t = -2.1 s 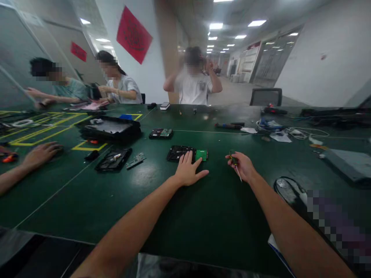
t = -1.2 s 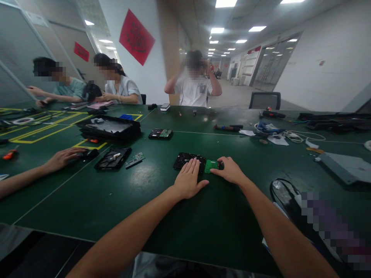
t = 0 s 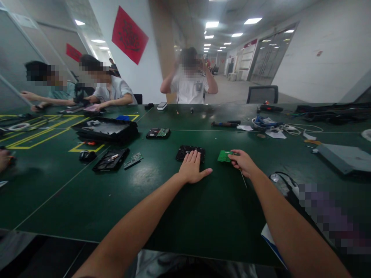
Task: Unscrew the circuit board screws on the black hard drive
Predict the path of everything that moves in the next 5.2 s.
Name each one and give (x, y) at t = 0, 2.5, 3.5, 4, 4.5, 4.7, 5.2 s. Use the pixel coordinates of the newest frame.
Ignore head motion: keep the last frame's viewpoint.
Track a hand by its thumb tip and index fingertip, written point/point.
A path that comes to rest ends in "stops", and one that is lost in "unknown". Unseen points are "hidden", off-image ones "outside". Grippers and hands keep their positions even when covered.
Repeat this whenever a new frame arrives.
black hard drive: (190, 154) (181, 160) (181, 160) (182, 160) (191, 168) stops
green circuit board: (224, 157) (219, 161) (217, 161) (216, 155) (200, 165) (195, 167) (190, 168)
yellow and black screwdriver: (240, 170) (241, 174) (241, 175) (241, 172) (222, 158) (219, 160) (213, 163)
right hand: (228, 155)/(230, 151) (226, 156)/(227, 154) (225, 156)/(227, 154) (227, 155)/(227, 151) (215, 159)/(214, 155) (211, 162)/(210, 158) (207, 166)/(205, 160)

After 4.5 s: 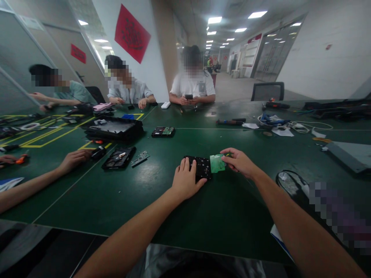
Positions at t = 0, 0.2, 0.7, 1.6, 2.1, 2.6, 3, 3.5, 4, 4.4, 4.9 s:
green circuit board: (217, 163) (213, 166) (207, 167) (208, 167) (207, 167) (207, 167) (207, 166) (208, 167) (204, 170) stops
yellow and black screwdriver: (228, 156) (225, 159) (219, 162) (221, 162) (220, 163) (233, 167) hidden hidden hidden hidden hidden
left hand: (206, 179)/(197, 160) (207, 179)/(199, 161) (205, 178)/(205, 163) (205, 177)/(206, 163) (205, 179)/(204, 163) (205, 179)/(206, 165) (214, 186)/(217, 170) (213, 185)/(214, 172) (213, 185)/(207, 171) stops
right hand: (222, 158)/(221, 153) (217, 161)/(217, 156) (213, 164)/(212, 159) (214, 164)/(214, 158) (212, 163)/(212, 157) (220, 155)/(219, 155) (225, 156)/(222, 154) (217, 162)/(215, 155) (214, 162)/(211, 157) (216, 160)/(215, 161) (228, 157)/(229, 159)

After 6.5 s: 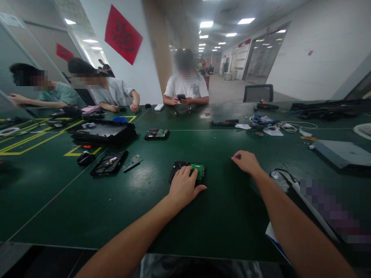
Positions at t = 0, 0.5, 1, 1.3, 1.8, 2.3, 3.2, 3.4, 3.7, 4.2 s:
right hand: (233, 158)/(234, 159) (233, 158)/(233, 158) (233, 157)/(233, 158) (232, 158)/(232, 158) (238, 156)/(238, 157) (238, 156)/(237, 157) (241, 155)/(240, 156) (240, 156)/(238, 156) (236, 157)/(236, 157) (243, 156)/(242, 156)

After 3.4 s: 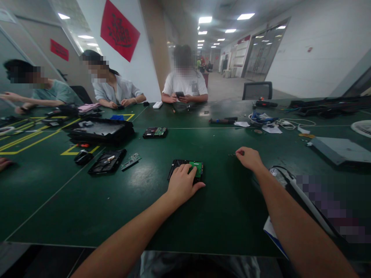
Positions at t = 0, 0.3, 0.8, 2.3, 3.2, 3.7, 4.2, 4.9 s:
black hard drive: (186, 170) (186, 170) (185, 171) (203, 168) (203, 168) (203, 168) (204, 167) (206, 164)
green circuit board: (196, 169) (196, 169) (195, 169) (209, 173) (209, 174) (210, 173) (209, 172) (208, 169)
yellow and black screwdriver: hidden hidden hidden (251, 175) (233, 175) (232, 173) stops
left hand: (205, 182)/(198, 168) (204, 183)/(198, 168) (203, 181)/(198, 168) (208, 188)/(211, 171) (207, 185)/(208, 169) (209, 184)/(208, 167) (208, 185)/(207, 166) (205, 178)/(200, 161)
right hand: (238, 153)/(237, 154) (235, 154)/(234, 155) (241, 154)/(240, 154) (237, 151)/(236, 150) (214, 162)/(213, 162) stops

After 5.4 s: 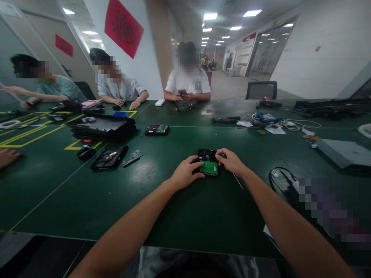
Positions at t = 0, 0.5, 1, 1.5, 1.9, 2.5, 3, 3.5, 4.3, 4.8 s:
black hard drive: (209, 162) (203, 160) (205, 158) (209, 165) (202, 170) stops
green circuit board: (209, 168) (196, 161) (197, 159) (201, 162) (199, 160) (200, 160) (208, 162) (204, 160) stops
yellow and black screwdriver: (231, 169) (236, 171) (234, 169) (236, 170) (220, 166) (231, 171) (232, 171) (233, 174) (219, 163) (219, 163)
left hand: (204, 175)/(205, 163) (188, 161)/(195, 155) (198, 170)/(200, 159) (195, 168)/(204, 163) (202, 168)/(200, 163) (212, 187)/(210, 163) (204, 188)/(211, 168) (211, 184)/(204, 161) stops
right hand: (216, 155)/(216, 155) (220, 159)/(219, 159) (219, 156)/(219, 156) (220, 156)/(220, 155) (213, 171)/(213, 171) (215, 158)/(215, 157) (214, 159)/(215, 159) (213, 161)/(212, 161) (210, 165)/(209, 166) (210, 164)/(210, 165)

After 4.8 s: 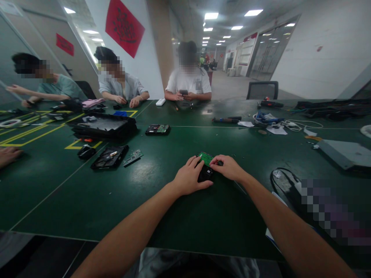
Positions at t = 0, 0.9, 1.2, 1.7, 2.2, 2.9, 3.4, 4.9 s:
black hard drive: (203, 168) (205, 169) (206, 170) (206, 168) (207, 171) (213, 174) stops
green circuit board: (205, 158) (202, 159) (204, 160) (204, 159) (202, 162) (206, 168) stops
yellow and black screwdriver: (221, 164) (227, 146) (225, 147) (227, 146) (227, 146) (225, 146) (229, 144) (230, 146)
left hand: (213, 184)/(206, 161) (216, 189)/(205, 164) (206, 189)/(202, 155) (205, 186)/(204, 154) (207, 188)/(202, 161) (208, 183)/(206, 166) (208, 183)/(210, 177) (210, 176)/(213, 158)
right hand: (212, 165)/(211, 166) (225, 148)/(227, 137) (225, 150)/(223, 138) (225, 150)/(227, 135) (223, 151)/(229, 136) (222, 151)/(228, 135) (224, 150)/(233, 133) (225, 150)/(235, 135)

